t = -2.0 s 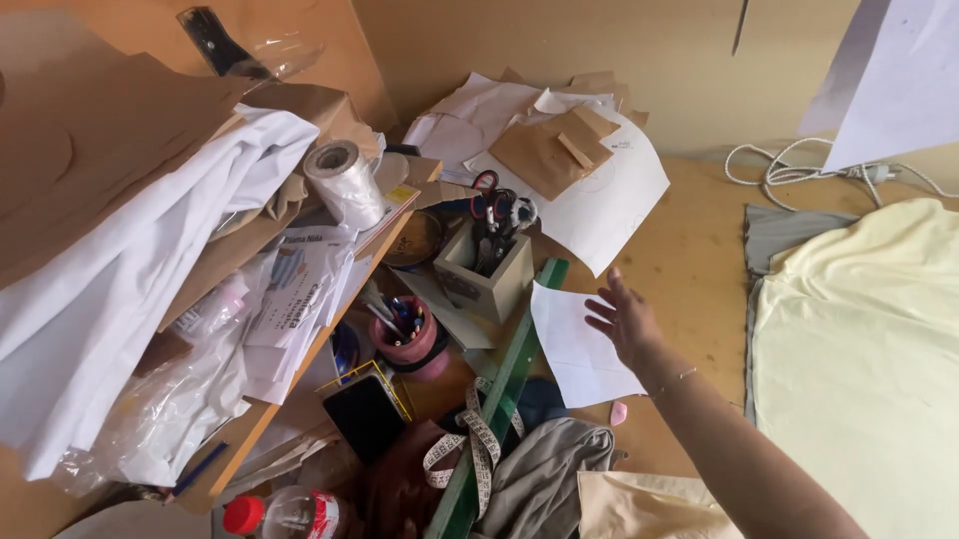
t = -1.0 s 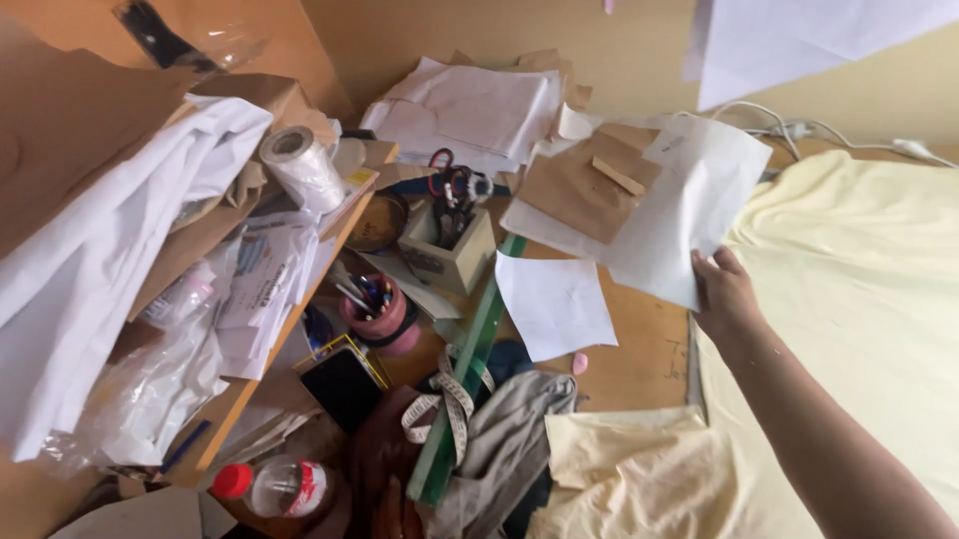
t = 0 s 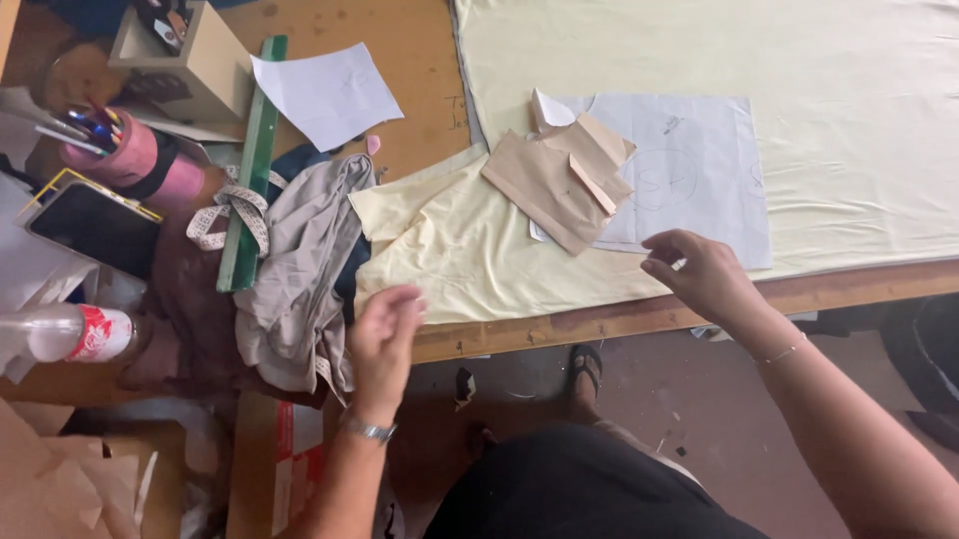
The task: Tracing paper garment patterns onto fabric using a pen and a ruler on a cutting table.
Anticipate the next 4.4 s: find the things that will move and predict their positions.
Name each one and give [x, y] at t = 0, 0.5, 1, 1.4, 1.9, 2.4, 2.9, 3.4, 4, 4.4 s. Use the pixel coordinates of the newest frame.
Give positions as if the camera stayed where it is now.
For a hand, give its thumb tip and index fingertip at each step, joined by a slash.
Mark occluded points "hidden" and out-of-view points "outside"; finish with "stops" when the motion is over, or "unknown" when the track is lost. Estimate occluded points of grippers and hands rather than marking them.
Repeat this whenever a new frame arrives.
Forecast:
large white paper garment pattern: [671, 177] [671, 177] [671, 177] [671, 177] [671, 177] [646, 183] [649, 181] [654, 164] [843, 77] [833, 103]
bunch of brown paper pattern pieces: [562, 180] [567, 180] [523, 176] [430, 144] [308, 72] [339, 75] stops
left hand: [418, 304]/[414, 288] [536, 200]/[517, 207] [473, 175]/[473, 185] [387, 132]/[388, 134] [266, 83]/[242, 98] [541, 191]/[526, 181] [577, 251]/[586, 214] [595, 197]/[591, 203] outside/[787, 6] [707, 87]/[711, 96]
right hand: [646, 267]/[648, 246] [616, 231]/[605, 210] [714, 192]/[708, 181] [778, 182]/[787, 175] [742, 188]/[771, 164] [726, 239]/[739, 213] [709, 273]/[727, 240] [646, 279]/[665, 208] [895, 60]/[902, 59] outside

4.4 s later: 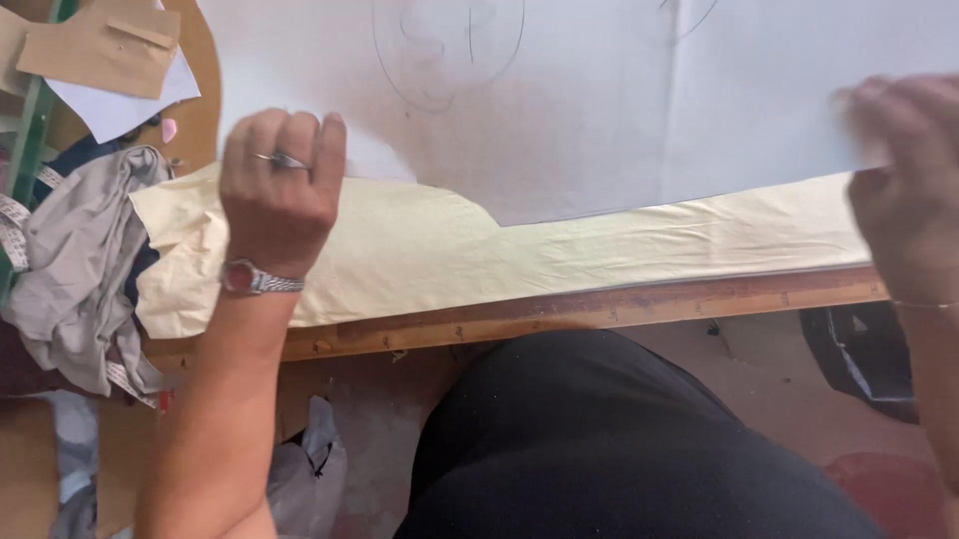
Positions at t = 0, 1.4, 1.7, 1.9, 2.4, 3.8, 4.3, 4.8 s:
large white paper garment pattern: [584, 97] [578, 116] [571, 106] [561, 125] [580, 162] [565, 178] [545, 182] [545, 182]
left hand: [318, 112]/[330, 122] [364, 188]/[345, 186] [359, 188]/[357, 194] [347, 208]/[349, 218] [331, 239]/[314, 257] [352, 222]/[338, 218] [262, 181]/[242, 160] [230, 157]/[240, 157]

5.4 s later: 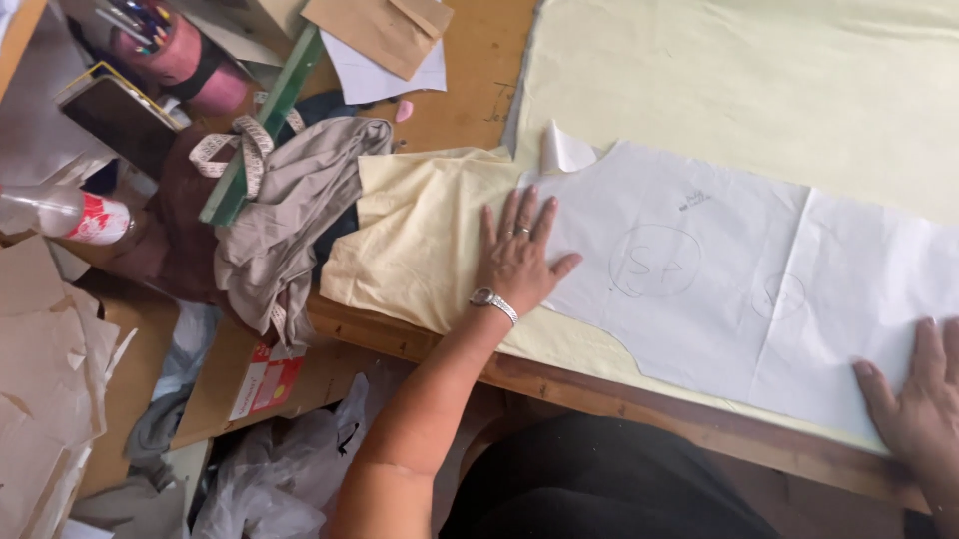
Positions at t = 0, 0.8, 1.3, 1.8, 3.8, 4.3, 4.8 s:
left hand: [581, 255]/[554, 199] [620, 280]/[588, 213] [620, 282]/[598, 222] [587, 233]/[573, 230] [376, 210]/[369, 206] outside outside
right hand: [864, 369]/[932, 327] [815, 371]/[862, 310] outside [644, 191]/[645, 177] unknown

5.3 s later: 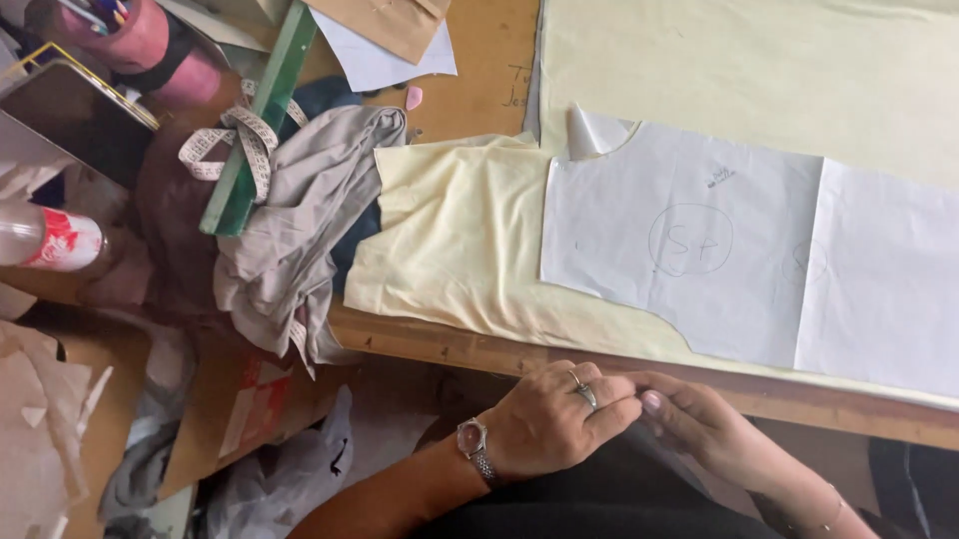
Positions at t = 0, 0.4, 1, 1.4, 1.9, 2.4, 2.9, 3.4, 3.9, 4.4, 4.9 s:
dark blue pencil: [641, 395] [781, 265] [550, 232] [537, 254] [538, 214] [547, 170] [601, 86] [624, 79] [620, 76] [576, 127] [568, 142]
left hand: [632, 405]/[626, 400] [628, 249]/[649, 231] [644, 262]/[624, 261] [643, 262]/[631, 252] [641, 261]/[624, 216] [636, 259]/[630, 213] [638, 256]/[628, 207] [613, 189]/[609, 192] [626, 191]/[607, 155] stops
right hand: [644, 393]/[611, 396] [763, 270]/[754, 269] [560, 229]/[546, 229] [542, 239]/[537, 244] [543, 201]/[542, 203] [556, 155]/[550, 159] [619, 90]/[615, 88] [619, 140]/[624, 86] [632, 132]/[621, 81] [588, 129]/[578, 118] [576, 142]/[569, 137]

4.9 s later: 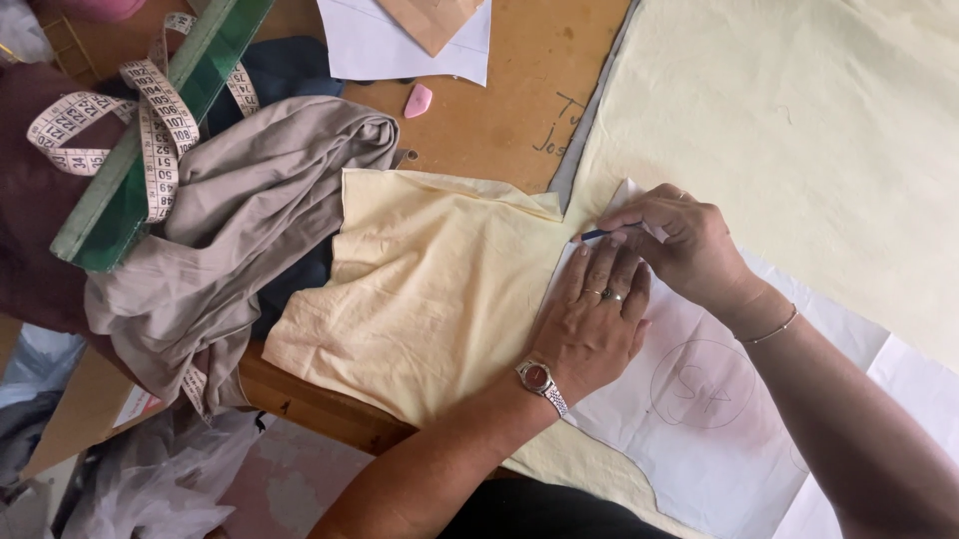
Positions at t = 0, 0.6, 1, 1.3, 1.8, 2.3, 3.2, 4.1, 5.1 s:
dark blue pencil: [602, 232] [623, 211] [635, 189] [645, 172] [668, 231] [681, 228] [692, 194] [717, 233] [697, 261]
left hand: [650, 317]/[645, 267] [649, 318]/[647, 267] [649, 318]/[649, 264] [648, 318]/[649, 262] [653, 319]/[653, 262] [674, 315]/[656, 268] [673, 312]/[670, 255] [673, 314]/[671, 251] [661, 299]/[666, 213]
right hand: [612, 236]/[605, 228] [637, 207]/[627, 204] [655, 183]/[644, 178] [662, 165]/[652, 161] [686, 237]/[684, 233] [699, 240]/[696, 231] [709, 212]/[709, 201] [736, 223]/[728, 223] [705, 259]/[708, 258]

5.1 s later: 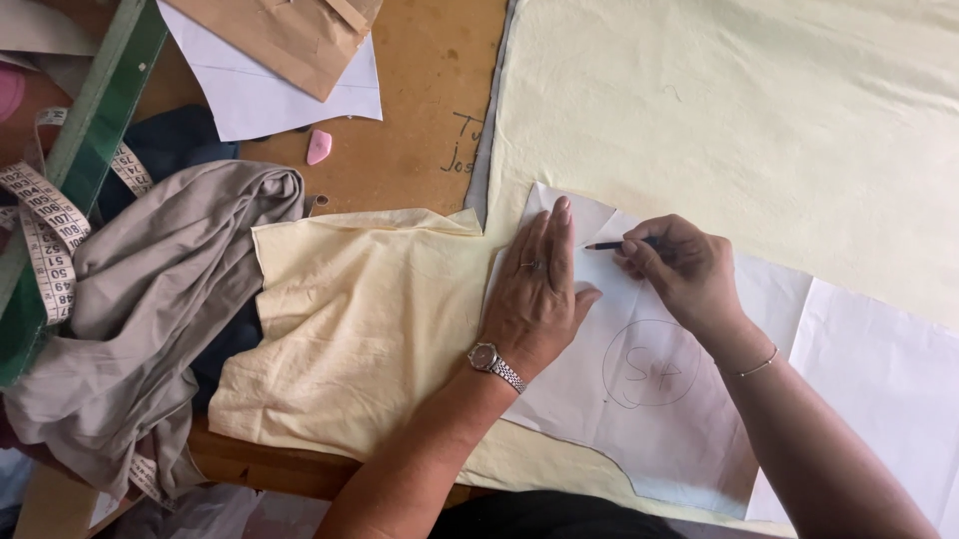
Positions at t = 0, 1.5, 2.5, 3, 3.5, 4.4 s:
dark blue pencil: [616, 246] [582, 252] [651, 213] [668, 217] [666, 446] [574, 467]
left hand: [592, 288]/[569, 208] [582, 288]/[540, 202] [585, 290]/[550, 204] [585, 293]/[557, 211] [583, 278]/[576, 232] [588, 421]/[630, 406]
right hand: [622, 242]/[626, 241] [589, 257]/[589, 252] [663, 215]/[665, 211] [681, 233]/[686, 214] [679, 452]/[689, 446] [588, 474]/[582, 465]

